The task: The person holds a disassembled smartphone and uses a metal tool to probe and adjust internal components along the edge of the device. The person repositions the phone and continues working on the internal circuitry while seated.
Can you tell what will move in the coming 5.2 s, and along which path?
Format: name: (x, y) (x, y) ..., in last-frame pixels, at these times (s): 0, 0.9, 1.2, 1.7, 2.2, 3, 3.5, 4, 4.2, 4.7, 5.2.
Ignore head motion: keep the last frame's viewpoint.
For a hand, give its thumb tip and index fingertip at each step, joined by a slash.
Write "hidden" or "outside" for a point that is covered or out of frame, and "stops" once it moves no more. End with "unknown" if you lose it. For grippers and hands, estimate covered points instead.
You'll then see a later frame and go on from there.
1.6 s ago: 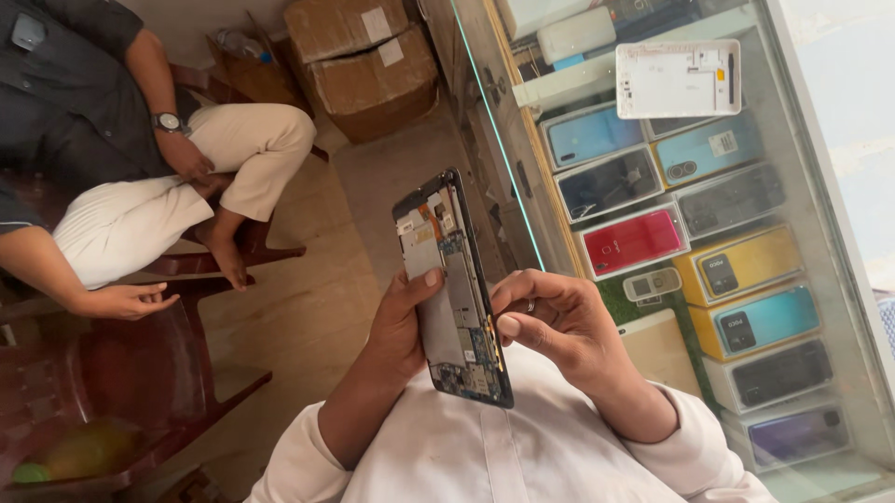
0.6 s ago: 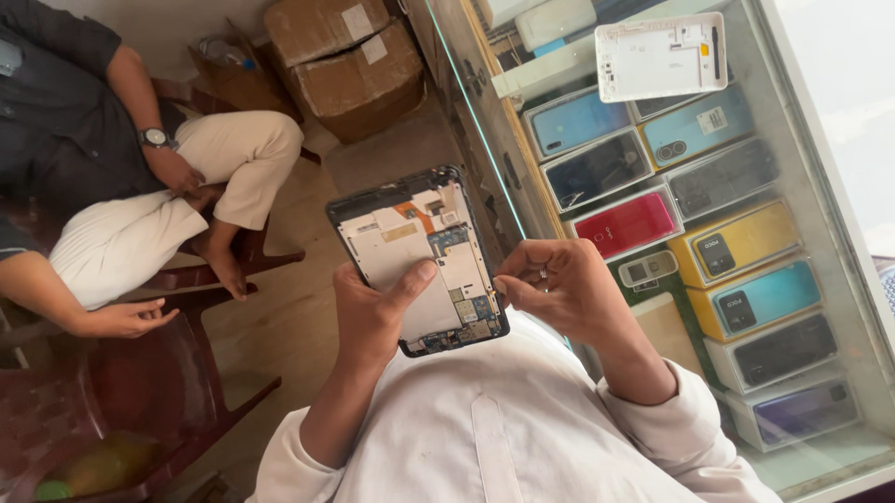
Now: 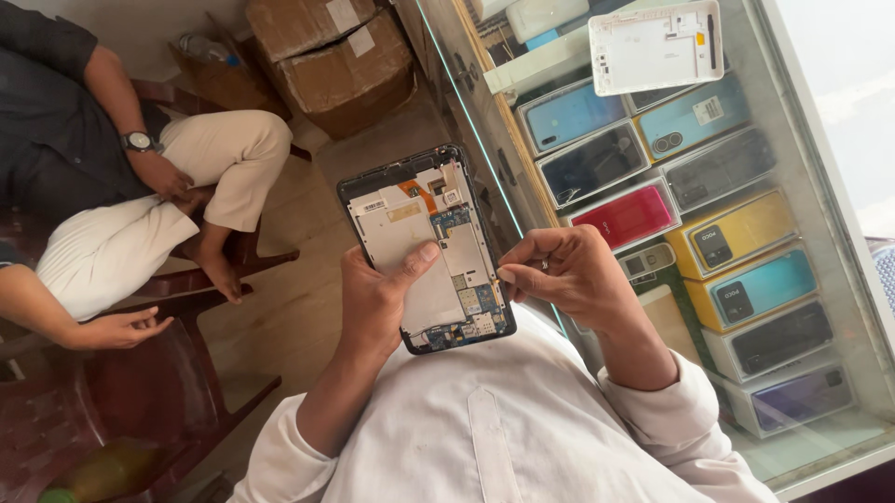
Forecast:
disassembled smartphone: (425, 251) (390, 295) (404, 293) (413, 267) (388, 260) (353, 250) (488, 213) (548, 238) (518, 232) (417, 251) (381, 273)
left hand: (432, 251)/(433, 232) (386, 290)/(389, 265) (393, 286)/(402, 263) (399, 258)/(414, 241) (368, 248)/(390, 235) (331, 251)/(331, 219) (413, 243)/(461, 210) (491, 264)/(509, 213) (476, 272)/(491, 216) (422, 289)/(408, 234) (404, 316)/(395, 286)
right hand: (504, 272)/(503, 275) (460, 305)/(462, 306) (472, 311)/(469, 312) (483, 310)/(487, 313) (448, 313)/(446, 319) (431, 315)/(414, 287) (560, 308)/(544, 275) (622, 369)/(613, 325) (593, 349)/(581, 309) (508, 340)/(490, 308) (467, 318)/(459, 312)

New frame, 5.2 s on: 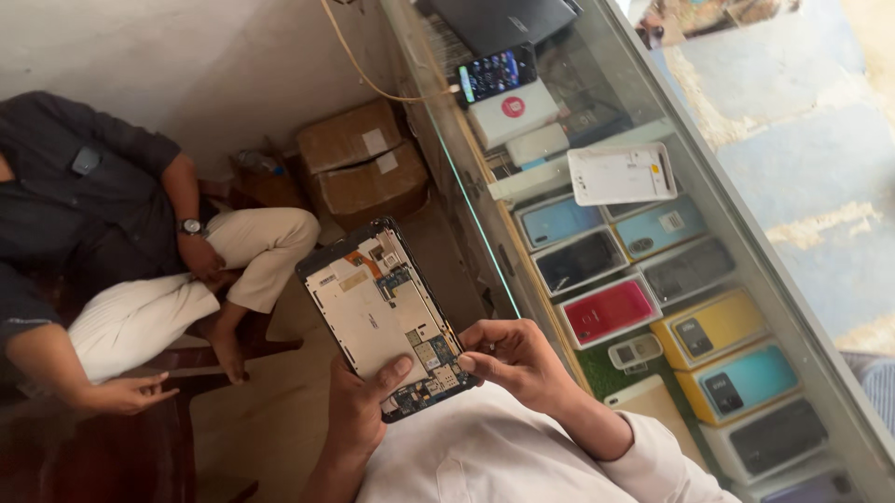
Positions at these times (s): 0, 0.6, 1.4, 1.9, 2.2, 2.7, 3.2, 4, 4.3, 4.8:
disassembled smartphone: (387, 319) (345, 330) (277, 345) outside outside outside outside outside outside outside
left hand: (403, 362)/(397, 337) (374, 369)/(367, 340) (294, 382)/(294, 354) outside outside outside outside outside outside outside
right hand: (462, 360)/(454, 359) (422, 356)/(420, 356) (366, 358)/(360, 358) outside outside outside outside outside outside outside

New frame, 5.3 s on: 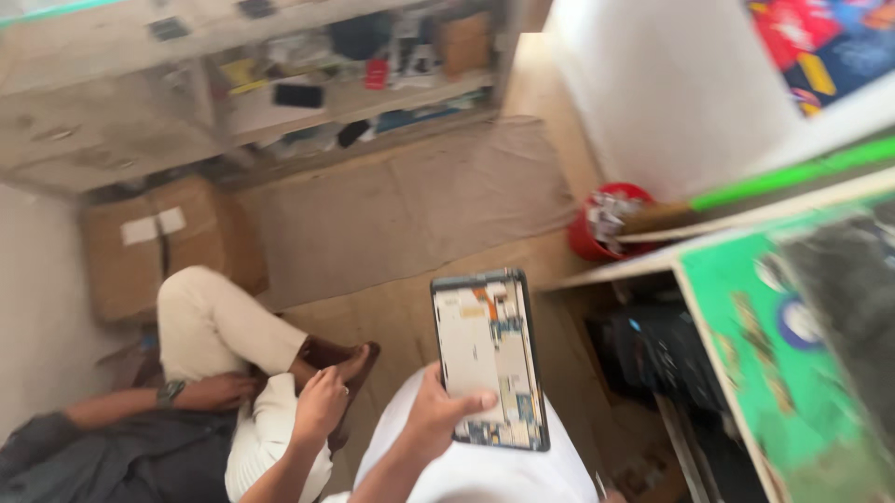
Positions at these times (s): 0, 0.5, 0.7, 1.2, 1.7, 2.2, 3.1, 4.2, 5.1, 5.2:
disassembled smartphone: (488, 361) (470, 348) (469, 317) (475, 262) (474, 307) (460, 340) (468, 350) (460, 349) stops
metal tweezers: hidden hidden hidden hidden (554, 359) (523, 340) (522, 336) (512, 338) (538, 362) (537, 376)
left hand: (490, 402)/(493, 365) (473, 371)/(475, 345) (472, 337)/(477, 315) (478, 282)/(482, 263) (479, 326)/(479, 301) (467, 355)/(471, 334) (476, 362)/(479, 345) (465, 361)/(468, 342) (460, 365)/(466, 346) (462, 366)/(471, 349)
right hand: (577, 432)/(576, 429) (567, 403)/(567, 404) unknown

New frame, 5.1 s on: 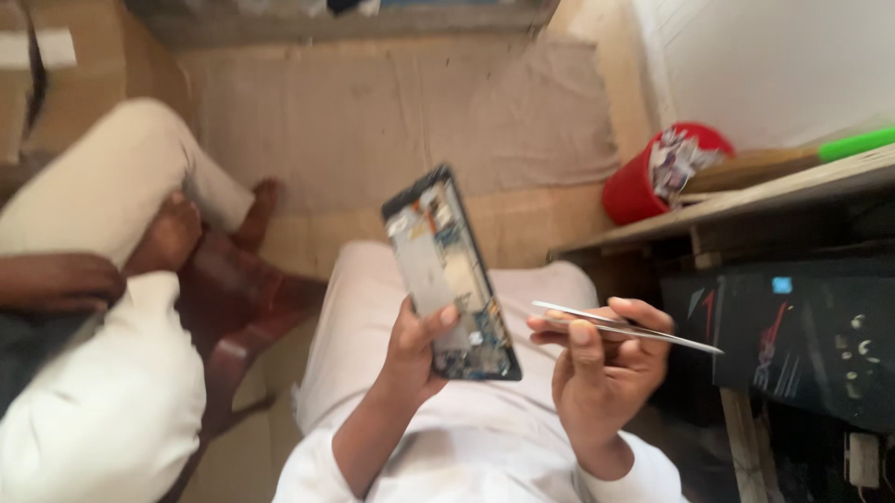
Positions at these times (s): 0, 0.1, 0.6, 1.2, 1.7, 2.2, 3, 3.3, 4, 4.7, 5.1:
disassembled smartphone: (450, 277) (459, 280) (456, 291) (444, 293) (438, 313) (488, 376) (456, 404) (442, 382) (447, 365) (465, 395) (463, 397)
metal tweezers: (626, 327) (629, 355) (600, 400) (571, 409) (610, 378) (631, 331) (532, 321) (524, 324) (529, 354) (553, 388) (548, 390)
left hand: (453, 312)/(467, 282) (459, 315)/(477, 288) (454, 330)/(477, 310) (446, 329)/(467, 312) (462, 345)/(464, 310) (512, 432)/(515, 398) (457, 344)/(498, 346) (473, 342)/(504, 371) (456, 348)/(455, 288) (486, 383)/(455, 303) (482, 383)/(452, 304)
right hand: (582, 326)/(612, 306) (583, 344)/(611, 332) (549, 377)/(582, 362) (517, 378)/(541, 367) (573, 357)/(587, 347) (592, 310)/(607, 308) (502, 313)/(510, 308) (497, 308)/(504, 307) (500, 347)/(506, 342) (516, 378)/(525, 370) (512, 379)/(520, 372)

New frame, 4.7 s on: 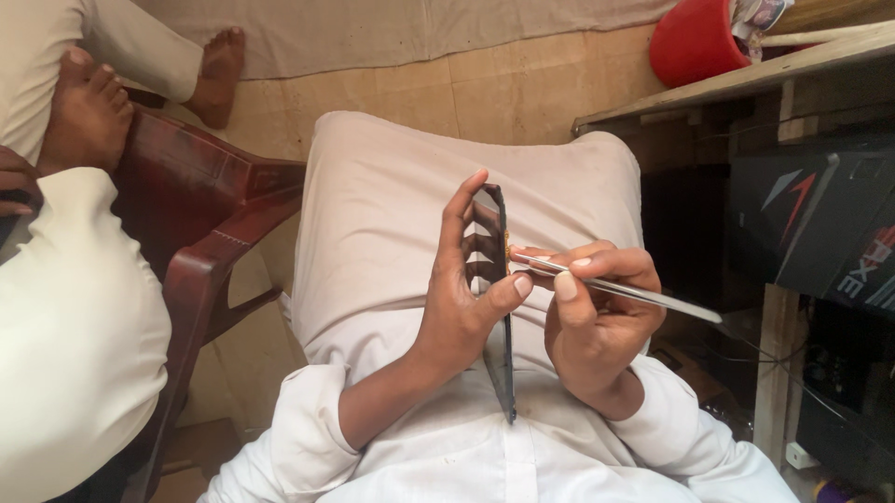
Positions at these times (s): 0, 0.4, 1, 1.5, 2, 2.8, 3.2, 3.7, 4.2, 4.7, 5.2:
metal tweezers: (617, 288) (608, 289) (594, 291) (591, 297) (590, 292) (590, 287) (584, 294) (587, 292) (586, 288) (596, 289) (588, 298)
left hand: (527, 283)/(480, 175) (524, 285)/(477, 176) (520, 275)/(467, 171) (522, 270)/(461, 173) stops
right hand: (564, 274)/(578, 265) (558, 274)/(572, 267) (548, 271)/(561, 263) (543, 273)/(557, 267) (538, 269)/(551, 265) (536, 264)/(548, 262) (532, 268)/(545, 265) (535, 267)/(546, 263) (534, 264)/(545, 260) (546, 263)/(559, 259) (529, 272)/(547, 265)

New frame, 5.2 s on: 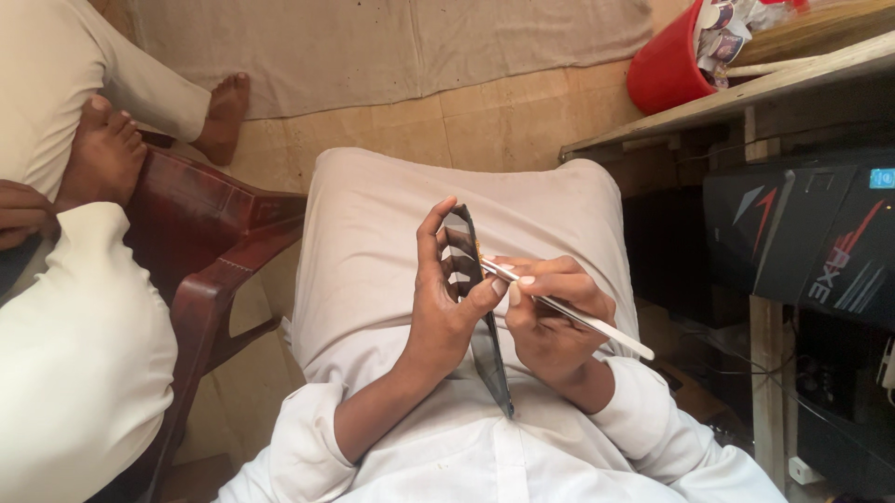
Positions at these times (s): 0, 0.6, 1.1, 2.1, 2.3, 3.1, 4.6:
metal tweezers: (566, 309) (565, 308) (565, 306) (567, 299) (567, 290) (561, 282) (559, 288)
right hand: (512, 287)/(527, 280) (512, 283)/(525, 278) (513, 281)/(527, 275) (515, 278)/(527, 273) (514, 273)/(525, 268) (509, 267)/(520, 261) (511, 266)/(524, 262)

